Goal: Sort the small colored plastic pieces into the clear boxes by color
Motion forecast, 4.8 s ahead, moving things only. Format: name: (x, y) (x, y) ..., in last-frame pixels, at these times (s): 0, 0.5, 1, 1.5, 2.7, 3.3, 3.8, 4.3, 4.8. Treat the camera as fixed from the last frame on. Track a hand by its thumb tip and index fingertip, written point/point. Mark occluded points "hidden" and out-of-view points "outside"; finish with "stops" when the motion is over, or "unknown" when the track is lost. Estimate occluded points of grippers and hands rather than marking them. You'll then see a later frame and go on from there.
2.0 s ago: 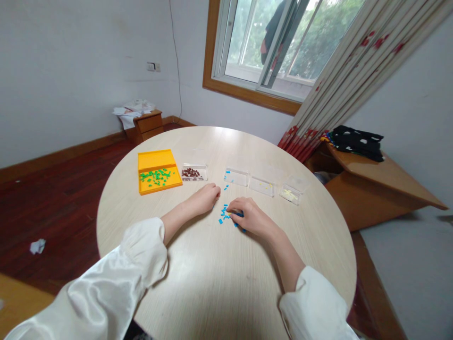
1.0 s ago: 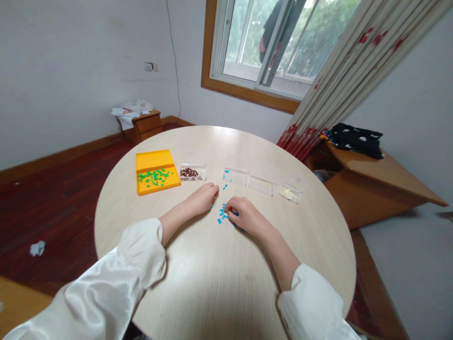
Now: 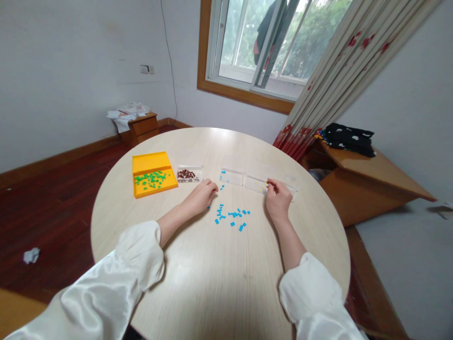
clear plastic box with blue pieces: (233, 176) (233, 176) (233, 176) (233, 176) (233, 176) (232, 175) (221, 178) stops
left hand: (213, 192)/(218, 193) (229, 196)/(225, 196) (230, 197)/(226, 193) (228, 195)/(227, 190) (207, 181)/(211, 181) (206, 184)/(213, 184) (211, 189)/(214, 189) (207, 204)/(206, 198) (207, 203)/(207, 205)
right hand: (271, 185)/(265, 181) (225, 198)/(221, 194) (226, 198)/(222, 200) (227, 198)/(222, 198) (269, 183)/(267, 176) (231, 194)/(229, 181) (225, 198)/(220, 186) (224, 200)/(215, 193) (225, 197)/(216, 192)

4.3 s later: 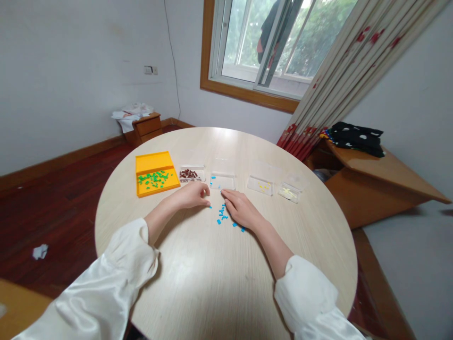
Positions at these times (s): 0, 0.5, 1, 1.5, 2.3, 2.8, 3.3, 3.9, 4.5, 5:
small yellow plastic piece: (208, 201) (208, 201) (219, 196) (221, 196) (265, 186) stops
left hand: (209, 204)/(209, 198) (209, 203)/(210, 205) (219, 195)/(219, 201) (224, 196)/(224, 196) (212, 194)/(213, 196) (209, 208)/(212, 209) (210, 197)/(212, 200) (208, 192)/(212, 193) (212, 190)/(211, 195) (210, 189)/(211, 191)
right hand: (226, 200)/(218, 193) (228, 197)/(218, 192) (221, 199)/(217, 195) (222, 197)/(219, 198) (280, 182)/(279, 178) (234, 198)/(224, 195) (226, 198)/(219, 189) (224, 197)/(216, 193) (225, 197)/(219, 200) (237, 180)/(229, 173)

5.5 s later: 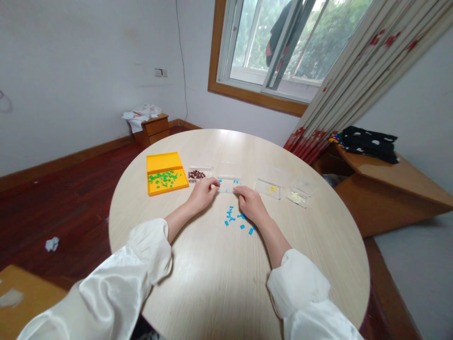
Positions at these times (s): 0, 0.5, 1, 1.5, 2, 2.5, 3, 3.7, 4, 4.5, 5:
left hand: (216, 188)/(220, 188) (219, 188)/(222, 186) (230, 210)/(236, 212) (228, 210)/(233, 212) (230, 210)/(234, 212) (229, 210)/(234, 212) (230, 211)/(231, 214) (221, 190)/(225, 191) (222, 192)/(226, 189) (226, 192)/(229, 191) (230, 210)/(228, 213)
right hand: (241, 196)/(231, 191) (258, 202)/(248, 201) (247, 219)/(242, 217) (247, 215)/(243, 217) (248, 212)/(243, 216) (249, 212)/(243, 216) (240, 215)/(235, 213) (231, 216)/(223, 213) (228, 224)/(222, 216) (235, 219)/(229, 221) (241, 221)/(233, 222)

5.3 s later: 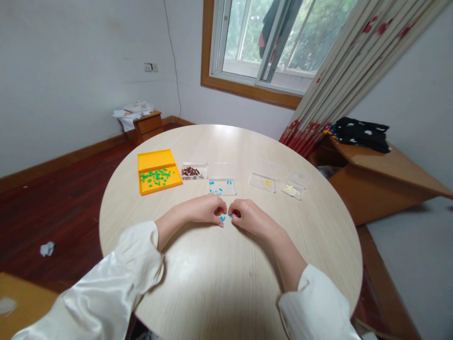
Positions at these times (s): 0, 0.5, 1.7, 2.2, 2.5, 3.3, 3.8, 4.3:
left hand: (223, 226)/(225, 218) (221, 220)/(225, 224) (223, 221)/(228, 226) (222, 219)/(227, 223) (224, 219)/(231, 224) (218, 186)/(221, 188) (220, 187)/(222, 165) (230, 198)/(229, 197)
right hand: (236, 216)/(227, 218) (234, 213)/(228, 219) (244, 179)/(241, 169) (248, 194)/(240, 194) (247, 214)/(242, 204) (243, 220)/(238, 221) stops

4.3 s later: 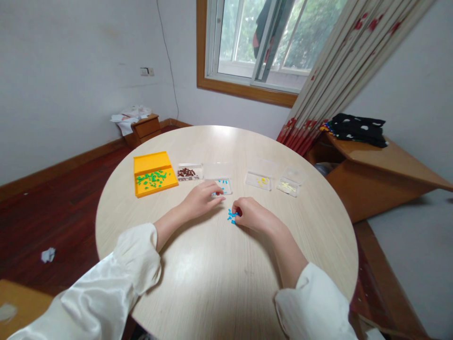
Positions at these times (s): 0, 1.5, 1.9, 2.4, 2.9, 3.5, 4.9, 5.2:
left hand: (224, 198)/(224, 197) (224, 210)/(228, 212) (223, 208)/(226, 212) (218, 205)/(224, 209) (219, 211)/(223, 212) (218, 209)/(221, 212) (206, 216)/(210, 219) (206, 220)/(210, 218)
right hand: (238, 217)/(233, 218) (232, 217)/(228, 213) (233, 214)/(229, 214) (234, 215)/(228, 215) (233, 214)/(228, 214) (232, 195)/(229, 193) (222, 216)/(217, 219) (225, 216)/(218, 220)

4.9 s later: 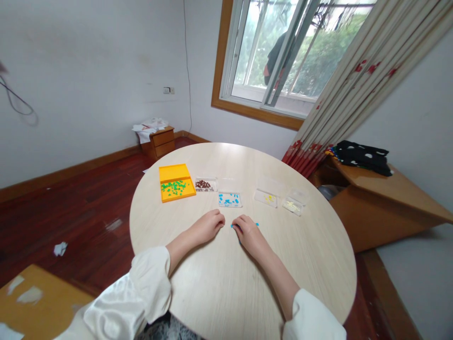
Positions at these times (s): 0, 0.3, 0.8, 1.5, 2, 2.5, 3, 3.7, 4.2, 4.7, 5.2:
left hand: (221, 223)/(224, 227) (221, 227)/(224, 226) (221, 222)/(223, 227) (219, 221)/(221, 227) (222, 211)/(224, 213) (223, 200)/(225, 200) (217, 222)/(220, 226) (221, 213)/(223, 208) (221, 210)/(221, 212) stops
right hand: (234, 225)/(230, 228) (237, 225)/(231, 229) (239, 212)/(236, 215) (257, 214)/(251, 213) (258, 225)/(255, 227) (257, 225)/(254, 226) (258, 221)/(253, 219) (268, 217)/(263, 228) (266, 217)/(264, 235) (264, 218)/(266, 231) (259, 219)/(258, 222)

